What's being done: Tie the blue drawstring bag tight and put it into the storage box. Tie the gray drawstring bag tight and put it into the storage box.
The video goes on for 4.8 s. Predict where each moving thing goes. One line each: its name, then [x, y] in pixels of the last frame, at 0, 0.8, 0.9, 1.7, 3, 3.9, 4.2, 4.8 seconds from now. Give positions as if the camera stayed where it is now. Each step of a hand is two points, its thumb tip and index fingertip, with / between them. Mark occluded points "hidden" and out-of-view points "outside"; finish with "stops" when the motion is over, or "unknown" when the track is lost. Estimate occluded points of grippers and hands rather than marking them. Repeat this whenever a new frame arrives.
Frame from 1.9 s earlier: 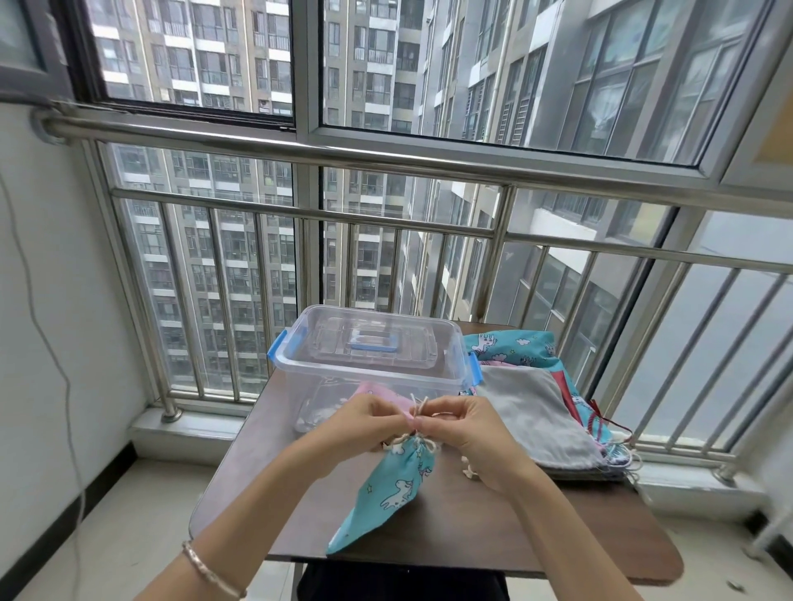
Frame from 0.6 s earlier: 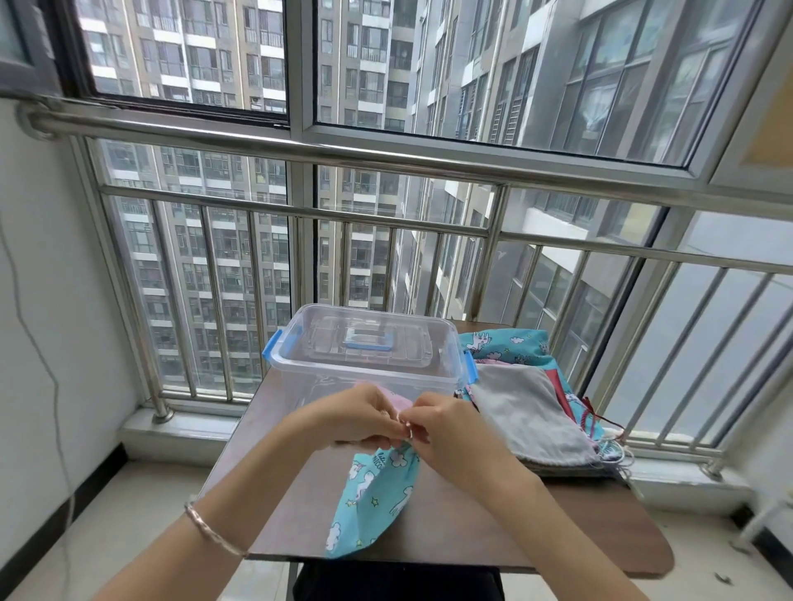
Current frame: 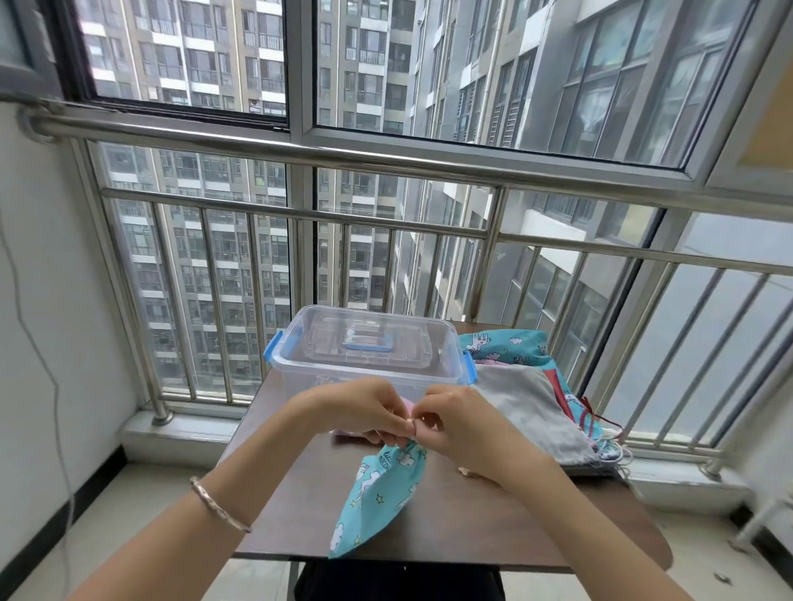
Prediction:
blue unicorn-print drawstring bag: [379, 493] [396, 469] [393, 470] [393, 469] [381, 404] [371, 404] stops
gray drawstring bag: [528, 411] [528, 411] [528, 411] [528, 411] [528, 411] [515, 400] [531, 394] [528, 417]
left hand: [416, 428]/[410, 442] [422, 396]/[417, 418] [421, 396]/[418, 417] [403, 399]/[404, 412] [355, 403]/[344, 403] [489, 430]/[496, 425] [516, 386]/[517, 397] [499, 320]/[499, 340]
right hand: [411, 421]/[412, 426] [416, 407]/[431, 400] [419, 409]/[426, 410] [408, 434]/[406, 409] [400, 378]/[403, 374] [576, 454]/[561, 444] [576, 427]/[570, 418] [563, 323]/[576, 345]

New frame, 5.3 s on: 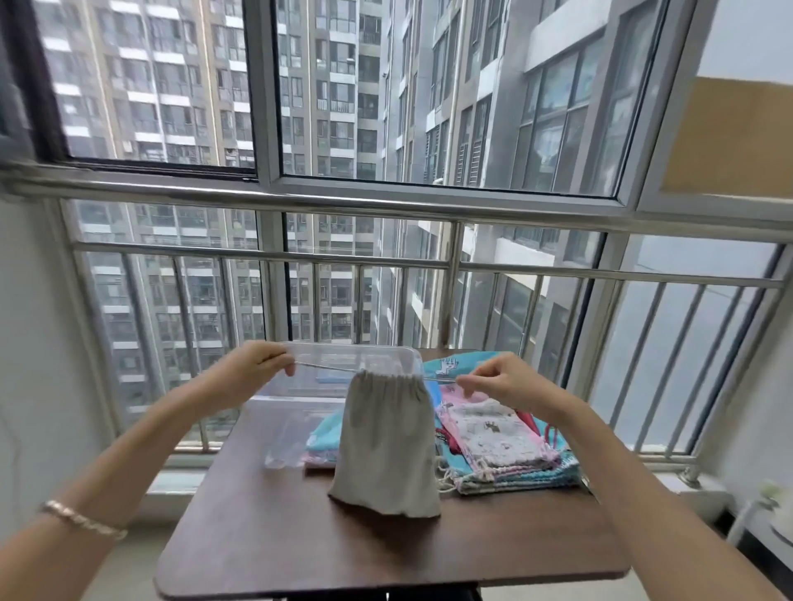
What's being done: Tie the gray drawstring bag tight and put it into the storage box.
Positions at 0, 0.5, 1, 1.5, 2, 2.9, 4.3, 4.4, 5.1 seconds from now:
gray drawstring bag: [388, 446] [383, 459] [384, 467] [387, 468] [386, 461] [385, 457] [377, 451] [371, 448] [357, 470]
left hand: [289, 358]/[288, 380] [328, 322]/[331, 332] [376, 304]/[396, 314] [407, 366]/[401, 363] [390, 359]/[389, 383] [383, 357]/[377, 373] [339, 346]/[349, 365] [330, 344]/[327, 361] [390, 357]/[383, 378]
right hand: [457, 378]/[465, 401] [436, 326]/[409, 331] [374, 363]/[352, 384] [398, 345]/[387, 365] [407, 380]/[397, 352] [412, 319]/[391, 337] [416, 353]/[411, 371] [421, 356]/[416, 373] [388, 333]/[386, 350]

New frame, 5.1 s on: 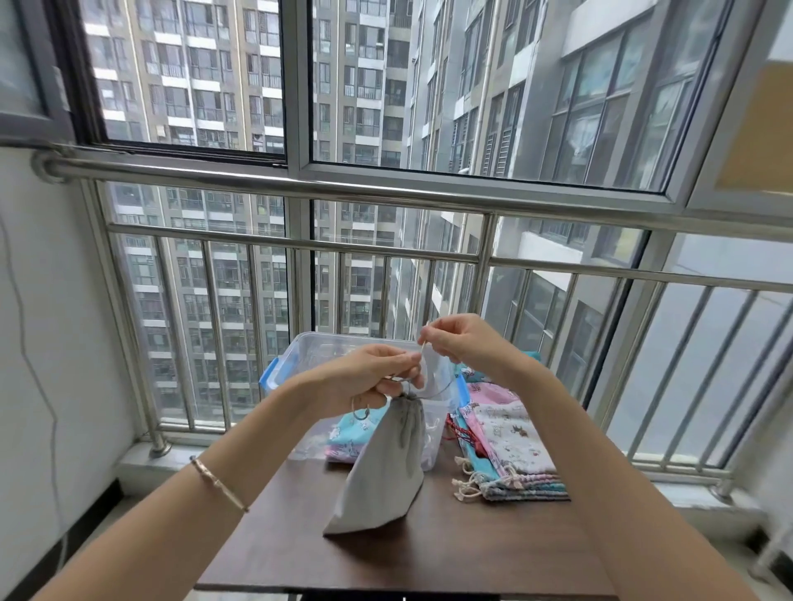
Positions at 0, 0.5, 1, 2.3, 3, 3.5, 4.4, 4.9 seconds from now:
gray drawstring bag: [383, 470] [381, 469] [381, 467] [385, 460] [385, 477] [389, 472] [396, 476] [396, 481]
left hand: [423, 357]/[416, 379] [412, 356]/[419, 374] [414, 353]/[410, 374] [406, 339]/[409, 359] [406, 326]/[405, 344] [411, 357]/[413, 367] [426, 391]/[417, 407] [428, 402]/[412, 416]
right hand: [420, 330]/[417, 348] [451, 327]/[445, 304] [448, 329]/[439, 315] [413, 370]/[412, 365] [404, 397]/[389, 407] [414, 382]/[405, 378] [429, 403]/[441, 386] [423, 400]/[412, 401]

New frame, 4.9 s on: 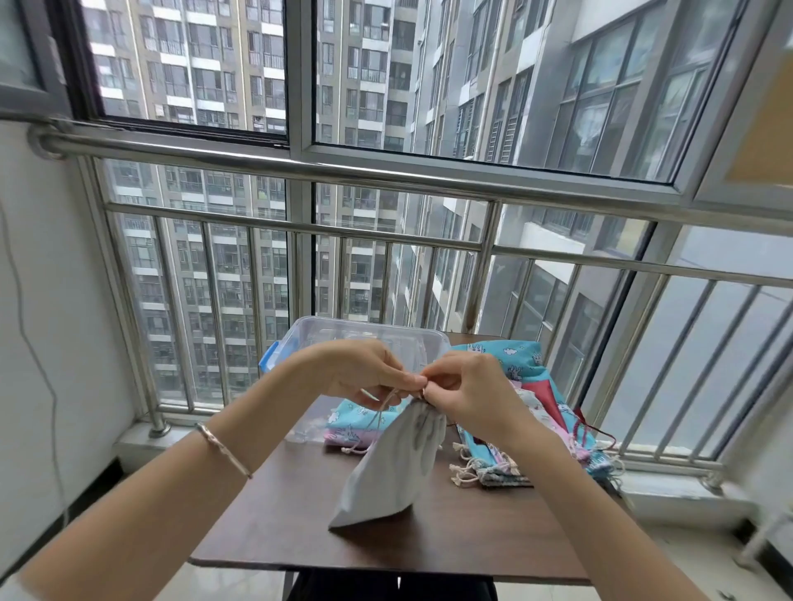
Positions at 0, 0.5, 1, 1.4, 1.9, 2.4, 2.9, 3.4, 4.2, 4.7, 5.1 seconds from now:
left hand: [429, 387]/[413, 401] [428, 372]/[424, 376] [430, 375]/[438, 384] [431, 370]/[435, 380] [419, 382]/[414, 390] [418, 371]/[411, 371] [412, 389]/[409, 392] [399, 395]/[403, 390] [395, 392]/[396, 389] [412, 391]/[419, 380] [417, 396]/[423, 383]
right hand: [425, 385]/[413, 386] [429, 386]/[421, 390] [433, 373]/[434, 395] [427, 379]/[429, 383] [450, 377]/[454, 392] [440, 380]/[444, 400] [413, 399]/[422, 414] [414, 398]/[408, 405] [415, 380]/[399, 380] [409, 403]/[400, 406] [419, 409]/[418, 390]

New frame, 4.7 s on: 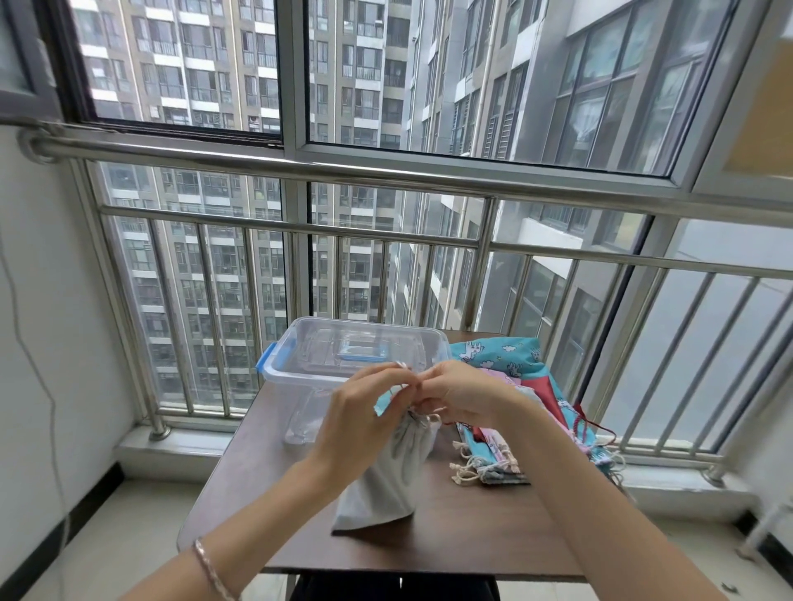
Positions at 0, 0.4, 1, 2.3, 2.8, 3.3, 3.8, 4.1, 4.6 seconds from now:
gray drawstring bag: [390, 477] [388, 476] [387, 475] [394, 471] [392, 475] [425, 369] [385, 356] [364, 408] [365, 416]
left hand: [410, 390]/[416, 380] [415, 396]/[420, 383] [408, 399]/[405, 378] [418, 388]/[427, 394] [404, 406]/[405, 420] [428, 386]/[452, 428] [342, 373]/[358, 360] [332, 395]/[335, 384] [328, 395]/[322, 393]
right hand: [407, 403]/[398, 405] [417, 408]/[416, 389] [412, 397]/[401, 388] [413, 386]/[417, 388] [412, 425]/[413, 395] [442, 284]/[426, 265] [423, 355]/[427, 360] [409, 387]/[417, 389] [406, 388]/[413, 389]

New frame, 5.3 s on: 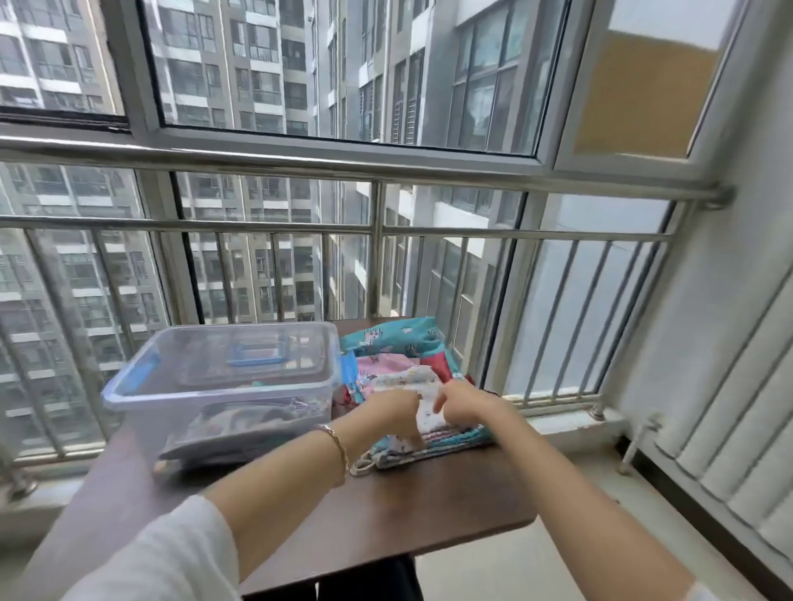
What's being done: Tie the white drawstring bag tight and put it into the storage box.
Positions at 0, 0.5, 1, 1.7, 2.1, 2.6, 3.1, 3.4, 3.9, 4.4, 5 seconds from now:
white patterned drawstring bag: [419, 392] [416, 392] [430, 371] [262, 457] [252, 474] [244, 485] [249, 485] [250, 482] [250, 474] [248, 462] [294, 483]
left hand: [413, 443]/[404, 430] [426, 431]/[399, 428] [384, 346]/[392, 347] [203, 420]/[196, 441] [204, 378]/[217, 409] [256, 370]/[268, 358] [257, 409]/[249, 399] [255, 408]/[254, 394] [256, 385]/[248, 390] [266, 393]/[268, 398] [277, 380]/[276, 380]
right hand: [453, 412]/[441, 418] [453, 407]/[441, 408] [457, 316]/[448, 320] [342, 418]/[338, 416] [305, 350]/[296, 364] [239, 393]/[235, 413] [256, 413]/[258, 382] [268, 415]/[250, 423] [261, 410]/[250, 406] [270, 367]/[264, 371] [273, 400]/[300, 419]

